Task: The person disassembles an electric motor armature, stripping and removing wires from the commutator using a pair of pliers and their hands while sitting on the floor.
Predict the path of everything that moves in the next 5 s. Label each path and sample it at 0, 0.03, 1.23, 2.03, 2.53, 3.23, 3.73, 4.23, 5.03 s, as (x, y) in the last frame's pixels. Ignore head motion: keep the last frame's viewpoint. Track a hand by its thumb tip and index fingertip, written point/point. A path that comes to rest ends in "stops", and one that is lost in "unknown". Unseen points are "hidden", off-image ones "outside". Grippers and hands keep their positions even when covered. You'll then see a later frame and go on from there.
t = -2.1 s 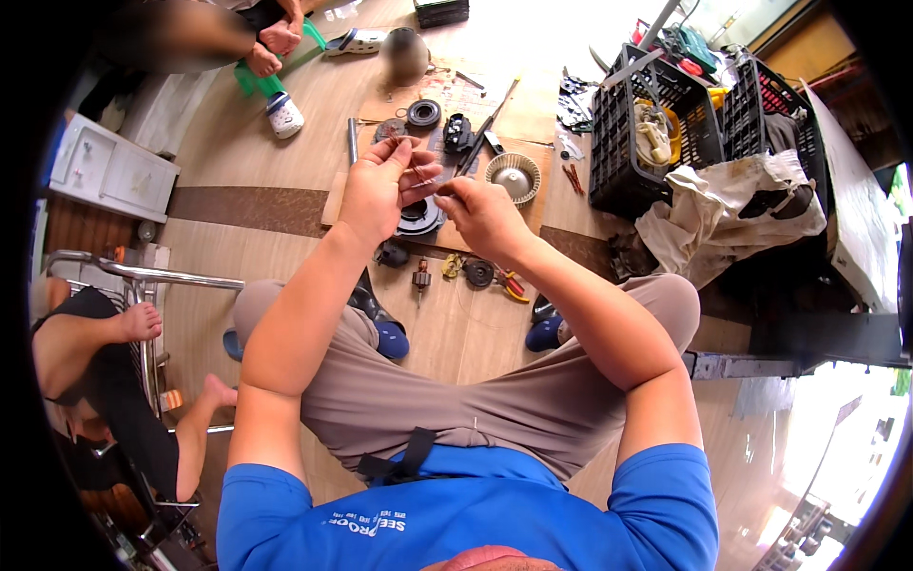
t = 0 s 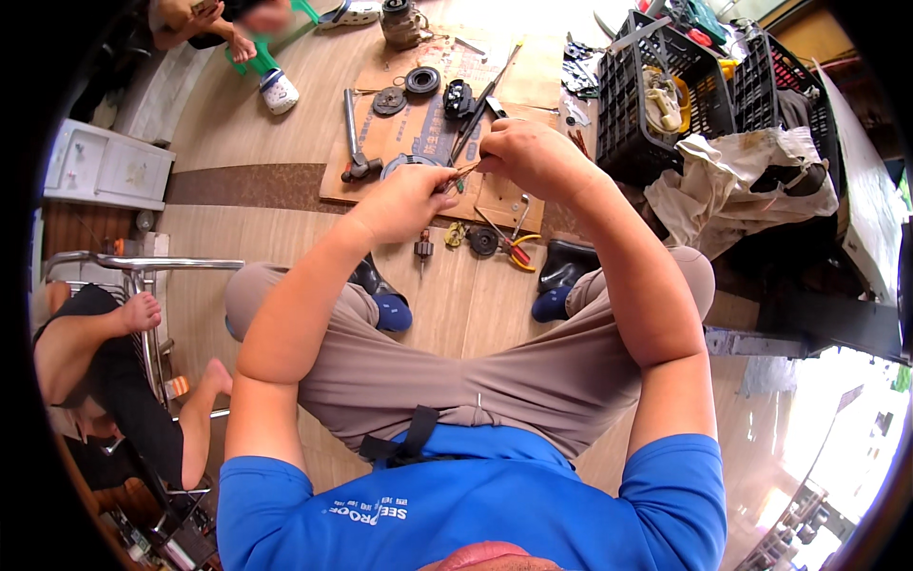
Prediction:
copper wire bundle: (465, 170) (466, 169) (466, 181) (475, 170) (468, 156) (466, 178) (469, 171) (470, 174) (446, 140)
left hand: (452, 205)/(457, 190) (455, 201)/(457, 186) (460, 180)/(462, 187) (446, 183)/(467, 168) (439, 166)/(448, 158) (460, 186)/(465, 195) (460, 175)/(472, 190) (466, 177)/(475, 186) (437, 133)/(446, 142)
right hand: (480, 168)/(494, 161) (480, 167)/(495, 160) (477, 185)/(485, 183) (482, 174)/(485, 167) (485, 156)/(490, 151) (477, 180)/(476, 173) (481, 168)/(478, 165) (481, 171)/(480, 166) (456, 148)/(458, 137)

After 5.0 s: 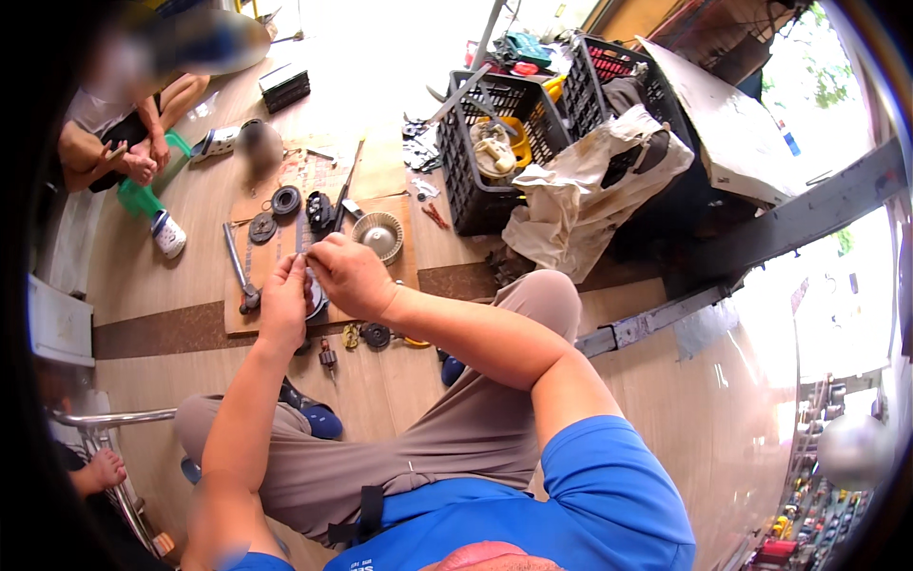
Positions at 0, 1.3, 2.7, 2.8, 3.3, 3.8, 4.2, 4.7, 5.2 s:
copper wire bundle: (305, 260) (285, 285) (318, 280) (320, 280) stops
left hand: (298, 256)/(307, 261) (234, 224)/(252, 231) (313, 272)/(318, 293) (313, 274)/(320, 294) (320, 281)/(332, 294) (319, 295)/(321, 278) (317, 296)/(317, 292) (324, 288)/(335, 292) (320, 281)/(329, 284)
right hand: (313, 266)/(312, 255) (293, 291)/(294, 286) (323, 273)/(322, 266) (325, 273)/(323, 267) (329, 268)/(327, 261) (337, 259)/(339, 250) (337, 262)/(340, 252) (333, 281)/(330, 274) (333, 267)/(331, 260)

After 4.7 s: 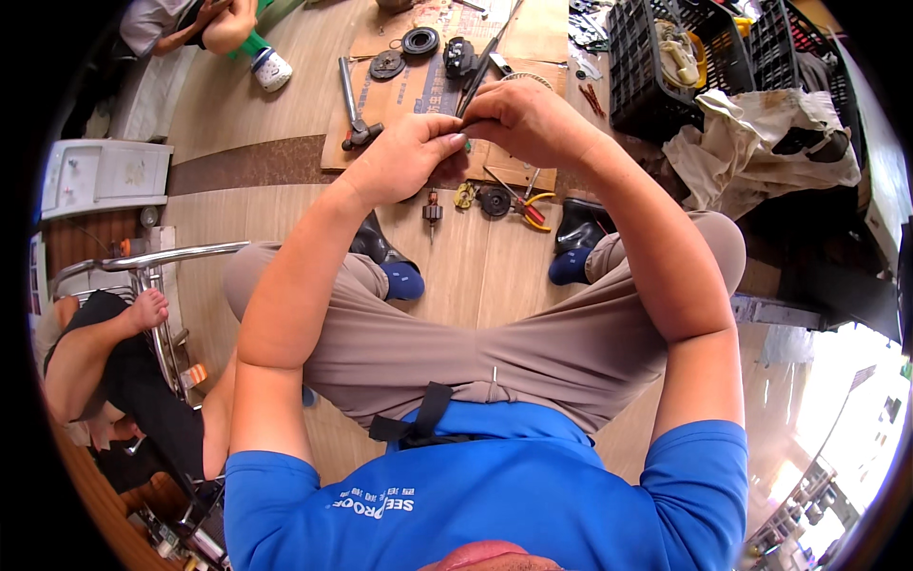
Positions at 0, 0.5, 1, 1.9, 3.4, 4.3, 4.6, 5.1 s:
copper wire bundle: (464, 127) (466, 119) (461, 95) (415, 121) (458, 116) (471, 105) (468, 101) (447, 138)
left hand: (461, 134)/(473, 142) (458, 124)/(468, 131) (420, 83)/(425, 98) (378, 61)/(398, 64) (454, 114)/(454, 138) (469, 122)/(460, 122) (463, 120)/(458, 118) (448, 143)/(449, 155)
right hand: (476, 128)/(473, 120) (483, 111)/(480, 103) (464, 107)/(458, 100) (427, 127)/(428, 122) (476, 111)/(476, 106) (482, 105)/(492, 101) (484, 97)/(491, 96) (470, 147)/(469, 141)

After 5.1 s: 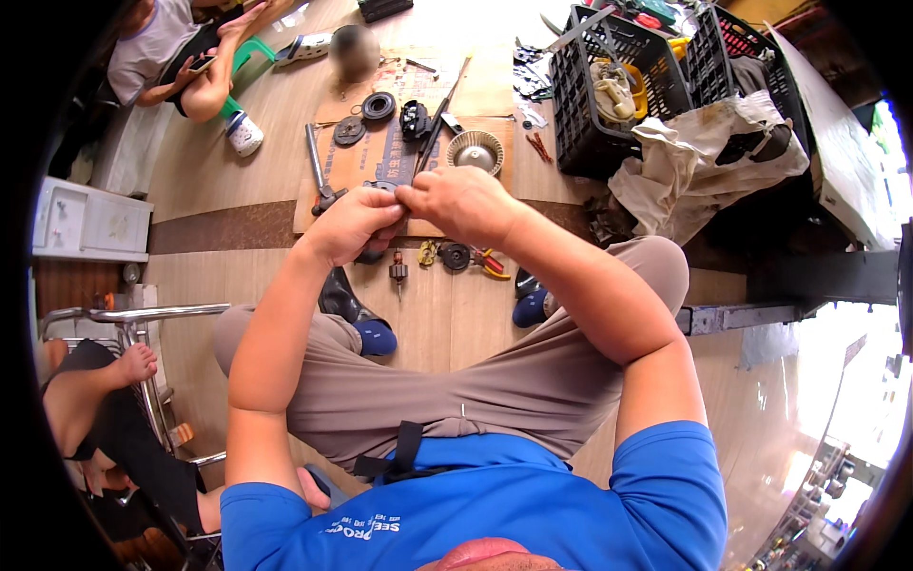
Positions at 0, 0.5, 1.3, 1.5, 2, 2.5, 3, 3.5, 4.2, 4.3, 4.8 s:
copper wire bundle: (401, 203) (405, 238) (407, 206) (410, 205) (418, 194) (413, 215) (417, 204) (416, 197) (411, 188) (413, 193) (418, 212)
left hand: (402, 207)/(404, 218) (393, 243)/(391, 239) (383, 207)/(394, 227) (394, 215)/(397, 234) (401, 212)/(400, 200) (406, 219)/(412, 221) (404, 210)/(404, 209) (401, 206)/(407, 201) (394, 196)/(394, 197) (392, 205)/(394, 204) (396, 220)/(405, 215)
right hand: (421, 210)/(420, 204) (432, 237)/(432, 235) (440, 198)/(437, 192) (444, 196)/(435, 191) (444, 191)/(440, 190) (433, 215)/(431, 211) (436, 201)/(439, 197) (432, 192)/(430, 186) (428, 192)/(438, 195) (426, 197)/(438, 197) (423, 203)/(423, 201)

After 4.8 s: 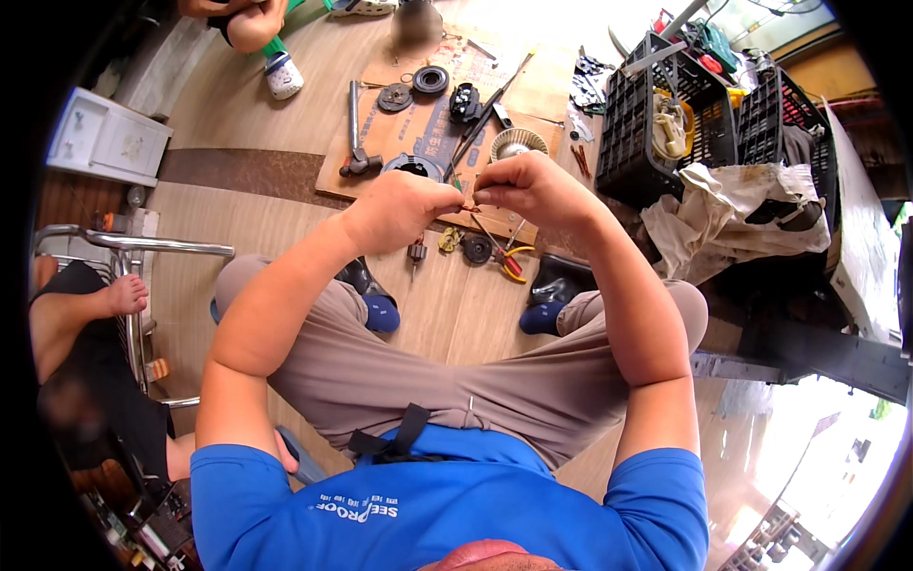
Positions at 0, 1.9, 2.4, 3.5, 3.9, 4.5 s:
copper wire bundle: (469, 204) (455, 155) (460, 160) (497, 152) (501, 147) (486, 149)
left hand: (445, 206)/(456, 204) (451, 168)/(455, 185) (449, 171)/(439, 176) (487, 167)/(479, 171) (486, 163)/(502, 178) (479, 163)/(480, 160)
right hand: (478, 196)/(477, 194) (467, 135)/(467, 150) (475, 142)/(471, 156) (513, 125)/(499, 137) (519, 118)/(500, 126) (499, 127)/(490, 140)

